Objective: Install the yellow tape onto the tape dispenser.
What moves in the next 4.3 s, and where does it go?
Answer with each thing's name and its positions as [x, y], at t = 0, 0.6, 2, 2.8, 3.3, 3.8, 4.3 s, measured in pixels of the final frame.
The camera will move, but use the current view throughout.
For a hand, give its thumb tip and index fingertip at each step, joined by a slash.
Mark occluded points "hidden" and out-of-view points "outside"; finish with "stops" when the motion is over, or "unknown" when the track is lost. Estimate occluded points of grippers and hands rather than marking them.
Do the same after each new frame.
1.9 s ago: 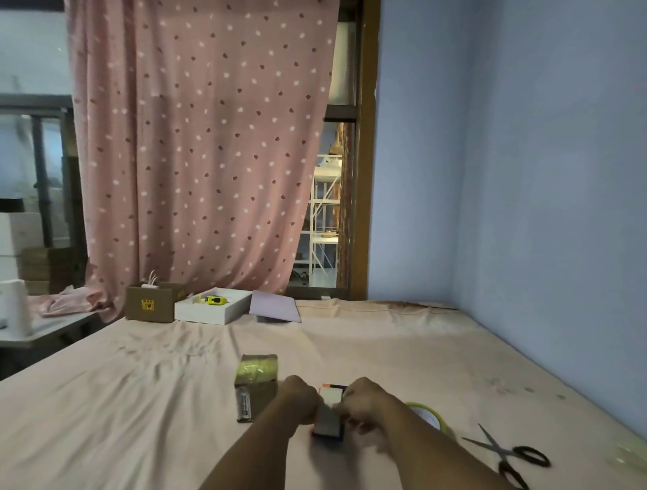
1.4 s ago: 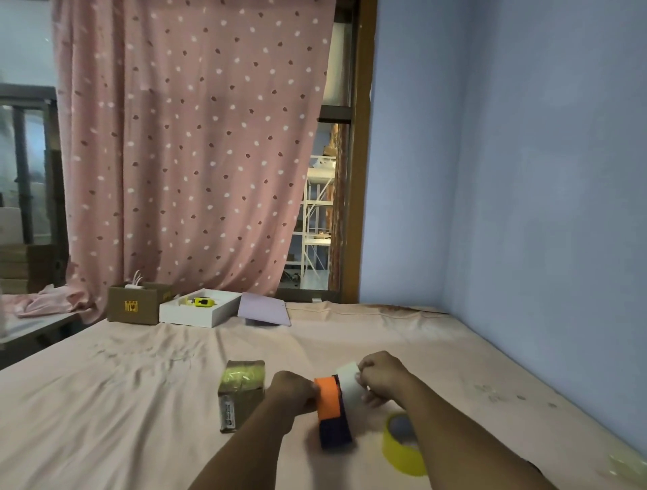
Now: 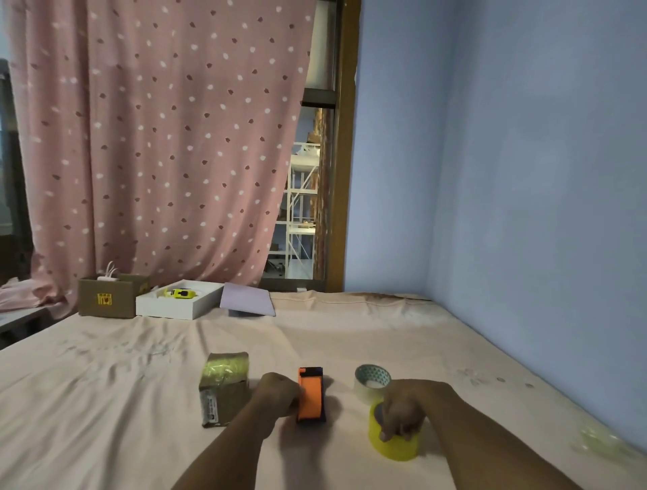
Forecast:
yellow tape roll: [393, 432] [343, 393] [310, 388] [308, 392] [307, 394] [308, 404] [309, 401]
left hand: [301, 397]/[301, 396] [303, 403]/[305, 399] [312, 392]/[325, 397] [319, 408]/[320, 409] [323, 413]/[321, 408] [326, 417]/[319, 412] [324, 414]/[317, 414]
right hand: [382, 441]/[395, 433] [361, 400]/[364, 397] [325, 399]/[329, 400] [322, 356]/[325, 369] [322, 367]/[326, 372] [321, 373]/[328, 376] [319, 373]/[327, 375]

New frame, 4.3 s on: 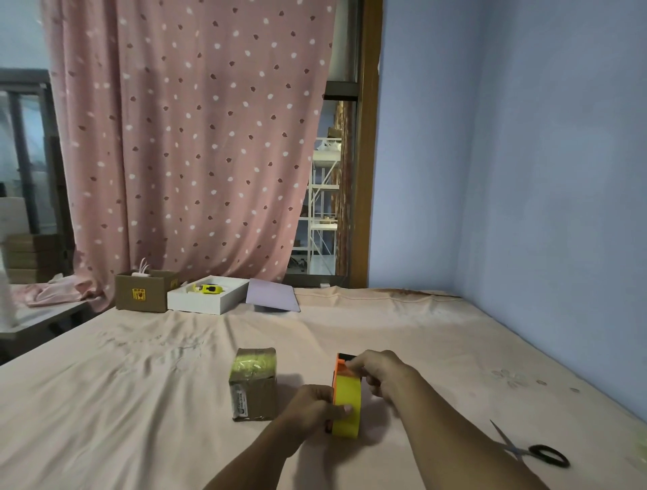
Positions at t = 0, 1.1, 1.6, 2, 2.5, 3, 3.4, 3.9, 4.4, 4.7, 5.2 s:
orange and blue tape dispenser: [346, 385] [347, 388] [344, 389] [345, 390] [350, 396] [358, 407] [360, 415] stops
yellow tape roll: [347, 405] [347, 404] [345, 405] [345, 408] [345, 409] [350, 417] [346, 421] [345, 421] [345, 422] [341, 427] [339, 427]
left hand: [354, 414]/[347, 413] [352, 405]/[348, 407] [353, 407]/[347, 410] [354, 411]/[349, 411] [349, 419]/[351, 416] [356, 423]/[356, 419] [361, 398]/[342, 414] [350, 425]/[357, 419] [349, 423]/[358, 417] [347, 433]/[361, 422] [349, 426]/[356, 422]
right hand: [348, 371]/[355, 374] [345, 364]/[347, 354] [344, 376]/[340, 370] [347, 370]/[344, 364] [348, 367]/[348, 363] [357, 377]/[358, 373] [359, 391]/[356, 386] [359, 391]/[359, 378] [366, 388]/[361, 380] [360, 391]/[363, 377] [373, 380]/[379, 368]

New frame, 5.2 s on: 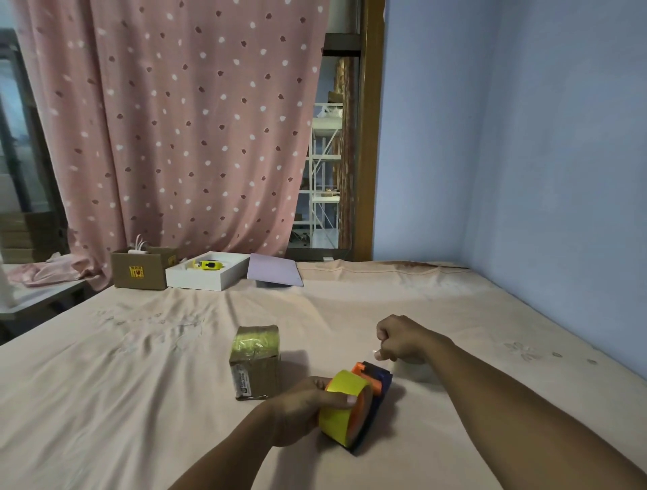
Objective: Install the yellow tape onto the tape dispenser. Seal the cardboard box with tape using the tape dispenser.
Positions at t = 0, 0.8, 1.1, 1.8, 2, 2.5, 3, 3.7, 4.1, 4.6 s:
orange and blue tape dispenser: [371, 399] [384, 372] [371, 348] [340, 297] [337, 291] [342, 295] [353, 314] [345, 319] [342, 321] [364, 325]
yellow tape roll: [347, 408] [354, 379] [344, 356] [315, 314] [316, 311] [336, 320] [374, 339] [370, 335] [368, 334] [391, 340]
small taped cardboard box: [256, 362] [256, 362] [256, 362] [256, 362] [256, 362] [302, 374] [343, 384] stops
left hand: [357, 408]/[365, 403] [357, 374]/[369, 371] [352, 355]/[360, 346] [306, 294]/[316, 304] [265, 297]/[269, 308] [305, 352]/[301, 342] [318, 350]/[328, 340] [302, 322]/[307, 326] [289, 326]/[299, 329] [270, 344]/[277, 347]
right hand: [381, 357]/[388, 344] [406, 335]/[402, 327] [393, 322]/[373, 325] [316, 312]/[312, 302] [318, 309]/[315, 299] [333, 315]/[335, 299] [363, 329]/[350, 295] [353, 336]/[336, 294] [352, 338]/[332, 296] [372, 336]/[350, 302]

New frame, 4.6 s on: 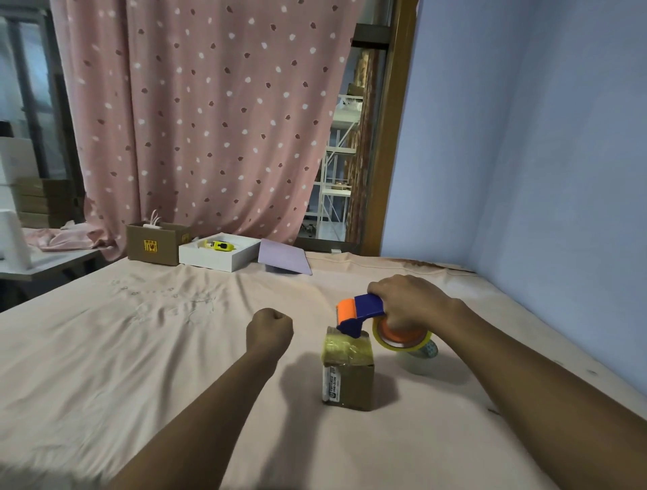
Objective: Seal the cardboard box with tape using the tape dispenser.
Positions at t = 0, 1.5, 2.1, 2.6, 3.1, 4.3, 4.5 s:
orange and blue tape dispenser: [376, 315] [399, 332] [407, 338] [424, 347] [449, 355] [417, 360] [424, 365]
yellow tape roll: [401, 331] [427, 353] [432, 360] [448, 373] [478, 383] [455, 372] [463, 385]
small taped cardboard box: [348, 369] [348, 369] [363, 377] [364, 377] [364, 376] [368, 380] [369, 380]
left hand: [284, 325]/[290, 328] [314, 339]/[323, 330] [349, 325]/[348, 338] [351, 328]/[344, 342] [351, 329]/[344, 345] [387, 358]/[377, 342] [399, 355]/[375, 339]
right hand: [384, 326]/[364, 292] [407, 347]/[392, 310] [416, 348]/[400, 318] [435, 363]/[420, 331] [470, 367]/[453, 345] [429, 359]/[422, 342] [439, 367]/[426, 355]

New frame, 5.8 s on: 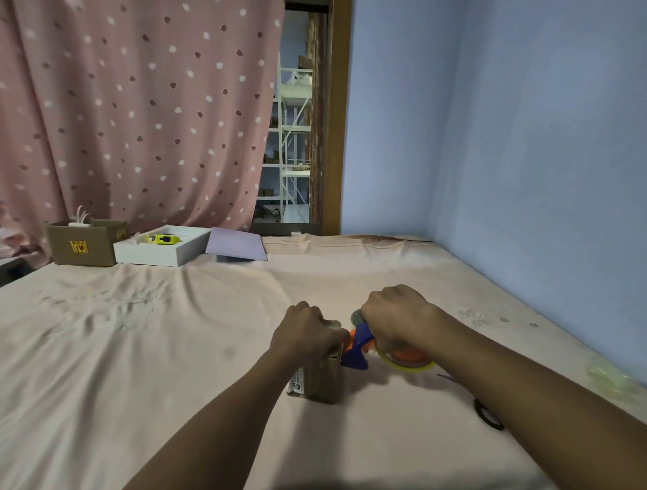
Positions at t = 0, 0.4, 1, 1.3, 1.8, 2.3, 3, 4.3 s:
orange and blue tape dispenser: [367, 340] [361, 341] [378, 350] [376, 346] [371, 345] [416, 311] [370, 348] [352, 367]
yellow tape roll: [407, 354] [399, 340] [417, 375] [416, 362] [412, 359] [462, 321] [374, 375] [349, 384]
small taped cardboard box: [317, 365] [318, 364] [317, 367] [318, 366] [317, 366] [318, 364] [298, 352] [255, 354]
left hand: [341, 329]/[322, 337] [342, 329]/[325, 339] [342, 333]/[318, 341] [341, 333]/[321, 343] [344, 331]/[323, 343] [340, 331]/[318, 340] [311, 309]/[297, 322] [235, 306]/[265, 323]
right hand: [380, 339]/[376, 325] [364, 329]/[366, 315] [396, 351]/[387, 339] [388, 342]/[384, 332] [384, 339]/[381, 329] [428, 305]/[427, 296] [379, 364]/[377, 358] [264, 304]/[279, 314]

